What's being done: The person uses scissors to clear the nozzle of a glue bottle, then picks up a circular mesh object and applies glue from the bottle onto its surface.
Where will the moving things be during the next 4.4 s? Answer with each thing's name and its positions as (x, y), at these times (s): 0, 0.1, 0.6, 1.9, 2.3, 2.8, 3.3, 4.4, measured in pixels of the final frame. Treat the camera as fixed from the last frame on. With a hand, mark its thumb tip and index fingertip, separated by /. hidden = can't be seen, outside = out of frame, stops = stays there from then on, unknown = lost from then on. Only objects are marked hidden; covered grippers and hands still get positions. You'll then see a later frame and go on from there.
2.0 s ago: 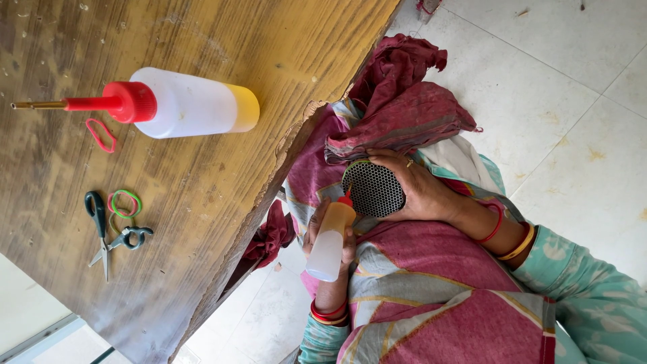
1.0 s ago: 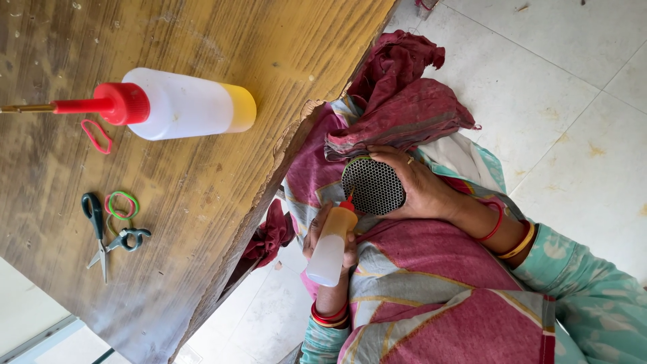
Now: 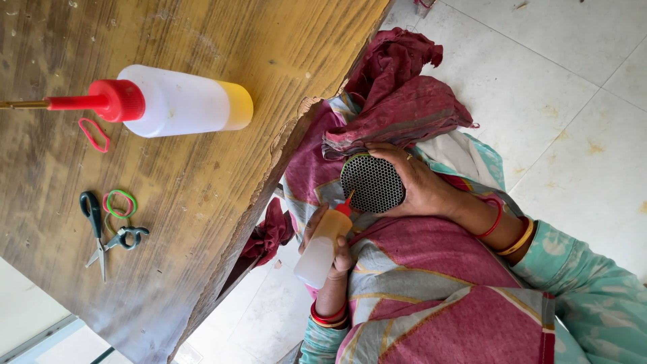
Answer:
small translucent glue bottle with red nozzle: (323, 247) (320, 249) (335, 243) (336, 245) (337, 248) (337, 245) (339, 246) (336, 254)
left hand: (344, 233)/(324, 208) (339, 236)/(319, 211) (353, 227)/(330, 206) (353, 227)/(332, 208) (353, 229)/(334, 210) (353, 227)/(333, 209) (355, 228)/(333, 211) (355, 237)/(334, 217)

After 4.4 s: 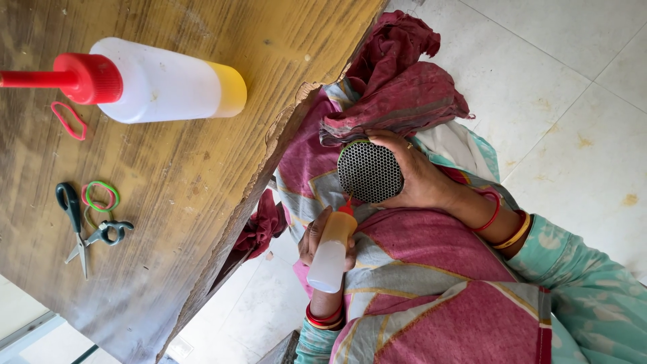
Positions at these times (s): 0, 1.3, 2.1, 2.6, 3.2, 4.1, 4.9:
small translucent glue bottle with red nozzle: (332, 249) (318, 218) (322, 221) (324, 222) (325, 228) stops
left hand: (350, 231)/(329, 210) (336, 203)/(317, 182) (339, 204)/(317, 184) (340, 205)/(320, 185) (343, 210)/(322, 190) stops

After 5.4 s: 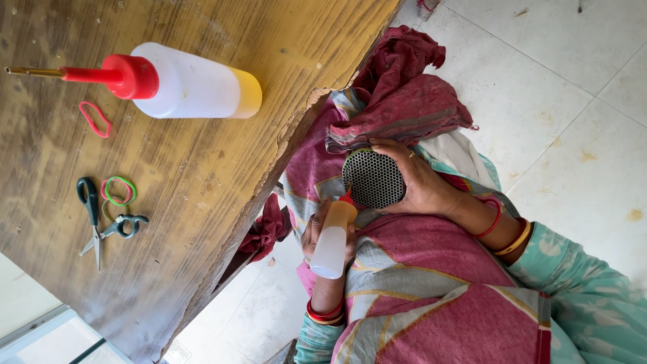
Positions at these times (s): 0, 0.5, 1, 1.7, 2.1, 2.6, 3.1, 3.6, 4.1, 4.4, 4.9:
small translucent glue bottle with red nozzle: (334, 238) (335, 240) (334, 242) (335, 241) (335, 241) (334, 243) (335, 247) (336, 250) (337, 250) (313, 234) (324, 221)
left hand: (349, 219)/(333, 203) (350, 221)/(333, 204) (349, 223)/(333, 206) (353, 222)/(330, 204) (351, 222)/(330, 205) (352, 225)/(331, 207) (350, 229)/(330, 211) (355, 232)/(331, 212) (354, 235)/(333, 213) (332, 224)/(310, 202) (339, 207)/(323, 187)

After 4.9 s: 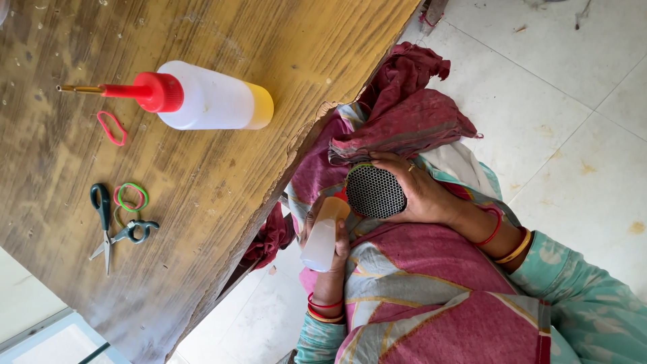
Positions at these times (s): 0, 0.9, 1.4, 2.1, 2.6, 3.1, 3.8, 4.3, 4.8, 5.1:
small translucent glue bottle with red nozzle: (326, 233) (327, 240) (328, 241) (331, 239) (330, 242) (332, 244) (329, 248) (324, 250) (326, 238) (328, 238)
left hand: (340, 219)/(324, 199) (342, 224)/(327, 204) (343, 225)/(327, 206) (345, 224)/(327, 207) (345, 226)/(328, 210) (346, 227)/(330, 210) (345, 231)/(329, 212) (341, 234)/(324, 214) (343, 224)/(323, 204) (344, 221)/(323, 203)

